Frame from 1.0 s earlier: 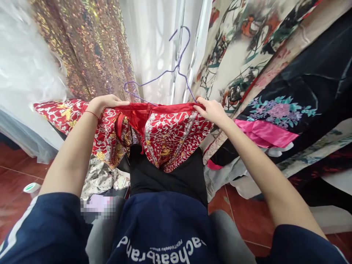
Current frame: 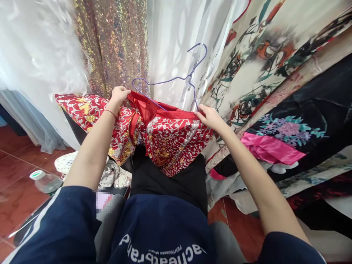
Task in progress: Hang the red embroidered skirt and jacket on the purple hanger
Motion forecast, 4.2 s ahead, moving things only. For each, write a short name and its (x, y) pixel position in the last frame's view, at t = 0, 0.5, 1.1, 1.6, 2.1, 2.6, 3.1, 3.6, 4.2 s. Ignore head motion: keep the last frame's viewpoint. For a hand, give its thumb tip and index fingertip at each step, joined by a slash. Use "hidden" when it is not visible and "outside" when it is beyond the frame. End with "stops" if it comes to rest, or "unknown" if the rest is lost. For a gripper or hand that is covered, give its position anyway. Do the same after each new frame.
red embroidered skirt: (169, 136) (173, 135) (172, 137) (172, 137) (172, 136) (170, 135) (173, 132) stops
purple wire hanger: (178, 89) (183, 91) (184, 92) (186, 91) (186, 91) (186, 88) (189, 85) (193, 85) (197, 84)
left hand: (130, 92)/(129, 94) (137, 89)/(136, 91) (140, 93)/(138, 94) (141, 94)/(139, 95) (140, 94)/(139, 95) (140, 93)/(137, 96) (141, 85)/(138, 89) (153, 95)/(156, 91) (163, 104)/(160, 106)
right hand: (195, 112)/(196, 114) (205, 112)/(204, 111) (192, 123)/(195, 116) (183, 125)/(180, 122) (179, 133)/(182, 130) (173, 104)/(169, 105) (171, 100)/(166, 102) (175, 96)/(170, 99) (178, 99)/(176, 103)

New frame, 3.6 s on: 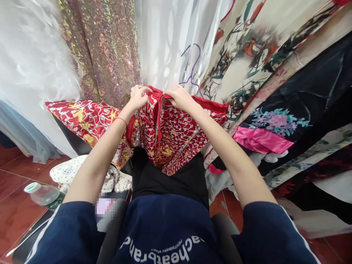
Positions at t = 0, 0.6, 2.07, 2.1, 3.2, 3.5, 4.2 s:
red embroidered skirt: (174, 130) (173, 131) (177, 130) (177, 130) (179, 127) stops
left hand: (148, 97)/(151, 92) (159, 105)/(157, 107) (165, 100)/(166, 101) (165, 100)/(166, 101) (168, 99)/(166, 101) stops
right hand: (171, 97)/(166, 100) (173, 99)/(172, 103) (170, 106)/(168, 112) (171, 107)/(169, 113) (164, 139)/(166, 140) (161, 140)/(161, 139) (163, 137)/(163, 138)

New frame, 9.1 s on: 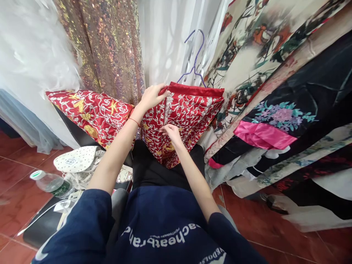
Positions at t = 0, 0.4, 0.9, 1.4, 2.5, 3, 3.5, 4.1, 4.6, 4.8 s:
left hand: (168, 92)/(164, 96) (168, 92)/(164, 96) (168, 92)/(164, 96) (169, 92)/(164, 96) (168, 92)/(165, 95) (163, 129)/(159, 131) (160, 129)/(161, 129) stops
right hand: (163, 127)/(163, 130) (162, 124)/(163, 128) (163, 124)/(162, 128) (163, 122)/(163, 124) (164, 118)/(164, 120) (162, 121)/(161, 124) (159, 118)/(158, 120) (167, 97)/(164, 99) (158, 85)/(163, 90) (157, 91)/(160, 95)

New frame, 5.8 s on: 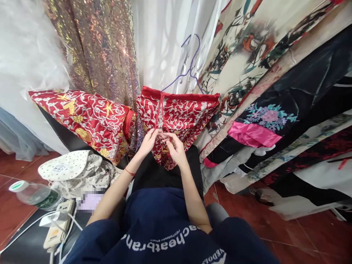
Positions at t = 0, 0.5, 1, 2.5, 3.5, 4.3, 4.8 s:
red embroidered skirt: (174, 121) (173, 117) (174, 116) (174, 109) (175, 109) (176, 113) (176, 109)
left hand: (158, 130)/(161, 133) (163, 135)/(165, 137) (167, 138)/(170, 141) (157, 121)/(154, 110) (156, 123)/(152, 122) (148, 128)/(148, 126) (157, 118)/(156, 118)
right hand: (167, 141)/(164, 135) (176, 134)/(173, 137) (166, 133)/(164, 132) (156, 118)/(155, 120) (151, 130)/(155, 121) (163, 122)/(161, 125) (160, 116)/(159, 120)

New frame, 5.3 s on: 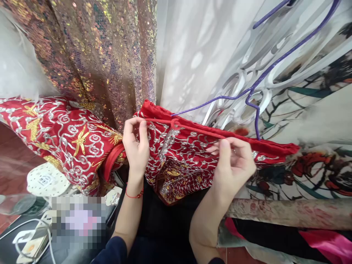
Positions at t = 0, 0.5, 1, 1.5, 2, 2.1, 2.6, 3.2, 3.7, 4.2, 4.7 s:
red embroidered skirt: (195, 153) (199, 156) (200, 155) (204, 162) (212, 158) (207, 155) (206, 158) (205, 153) (208, 156) (210, 155) (214, 157)
left hand: (146, 121)/(145, 123) (118, 125)/(124, 122) (146, 108)/(147, 110) (136, 106)/(142, 109) (136, 90)/(141, 102) (144, 91)/(145, 108) (146, 114)/(141, 111) (157, 147)/(163, 153) (162, 166)/(164, 172) (167, 138)/(158, 125) (147, 125)/(150, 118)
right hand: (224, 140)/(222, 143) (244, 149)/(243, 153) (286, 154)/(279, 147) (285, 148)/(277, 160) (322, 154)/(310, 147) (301, 150)/(290, 146) (281, 146)/(295, 141) (192, 171)/(189, 168) (163, 166)/(163, 157) (176, 136)/(173, 139) (169, 152)/(164, 154)

